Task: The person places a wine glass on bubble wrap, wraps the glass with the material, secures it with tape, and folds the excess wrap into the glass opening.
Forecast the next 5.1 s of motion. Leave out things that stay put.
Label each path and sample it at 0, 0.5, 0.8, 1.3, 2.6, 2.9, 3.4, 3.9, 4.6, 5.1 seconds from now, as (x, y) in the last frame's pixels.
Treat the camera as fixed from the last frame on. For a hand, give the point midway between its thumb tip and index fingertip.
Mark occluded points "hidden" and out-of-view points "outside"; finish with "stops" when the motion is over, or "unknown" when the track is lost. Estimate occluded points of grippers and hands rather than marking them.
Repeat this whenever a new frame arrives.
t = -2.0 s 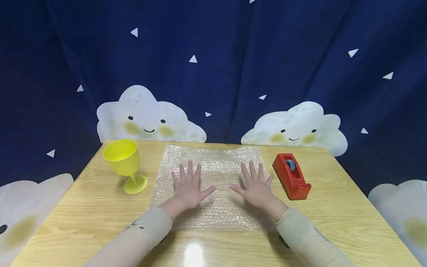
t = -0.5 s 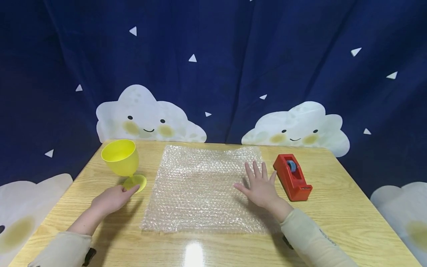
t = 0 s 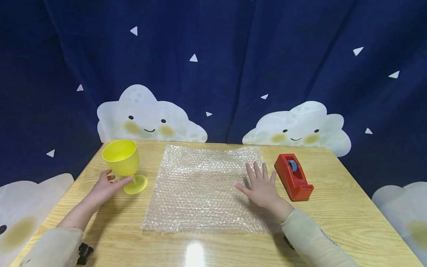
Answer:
yellow plastic wine glass: (126, 165) (126, 165) (126, 165) (128, 158) (182, 162) (199, 164) (220, 169) (232, 172) (241, 176) (246, 181)
left hand: (122, 173) (127, 161) (127, 160) (128, 154) (182, 154) (199, 156) (221, 158) (233, 162) (242, 167) (247, 171)
right hand: (243, 174) (245, 172) (248, 173) (263, 183) (269, 193) (269, 191) stops

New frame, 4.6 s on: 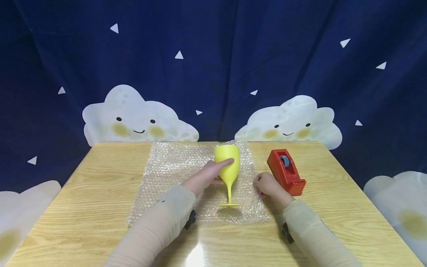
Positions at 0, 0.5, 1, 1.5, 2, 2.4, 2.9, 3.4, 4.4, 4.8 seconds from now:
yellow plastic wine glass: (228, 173) (233, 177) (235, 180) (235, 180) (234, 181) (233, 181) stops
left hand: (229, 163) (235, 167) (238, 170) (237, 170) (235, 171) (234, 171) (234, 171) (232, 171) (227, 169) (225, 167)
right hand: (256, 184) (257, 184) (257, 185) (257, 185) (257, 185) (256, 184) (256, 178) (254, 175) (245, 172) (242, 173)

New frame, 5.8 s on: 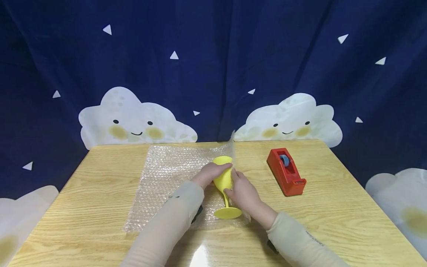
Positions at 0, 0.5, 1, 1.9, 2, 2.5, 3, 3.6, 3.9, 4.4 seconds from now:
clear bubble wrap sheet: (197, 181) (197, 184) (197, 185) (200, 186) (200, 186) (201, 186) (204, 186) stops
left hand: (228, 169) (221, 167) (218, 167) (212, 166) stops
right hand: (231, 179) (233, 170) (238, 173) (235, 172) (235, 173) (234, 172) (232, 172) (230, 171) stops

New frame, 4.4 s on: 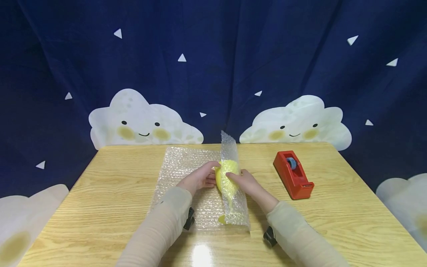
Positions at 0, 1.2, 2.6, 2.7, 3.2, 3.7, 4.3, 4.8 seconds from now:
yellow plastic wine glass: (228, 185) (226, 185) (222, 185) (221, 185) stops
left hand: (221, 170) (222, 170) (214, 173) (215, 173) (206, 167) (205, 168) stops
right hand: (236, 172) (234, 172) (230, 175) stops

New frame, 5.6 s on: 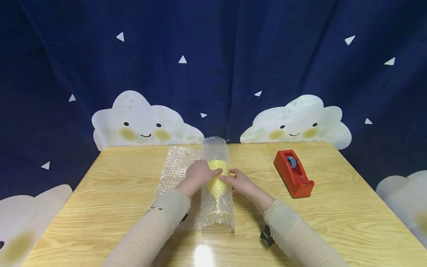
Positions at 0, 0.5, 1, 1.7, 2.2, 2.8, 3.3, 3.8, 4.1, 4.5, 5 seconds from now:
left hand: (216, 173) (214, 171) (210, 171) (210, 176) (209, 175) (210, 175) (209, 174) (210, 174) (211, 173) (210, 173) (207, 175)
right hand: (227, 174) (226, 176) (223, 177) (223, 177) (222, 177) (222, 177) (220, 177) stops

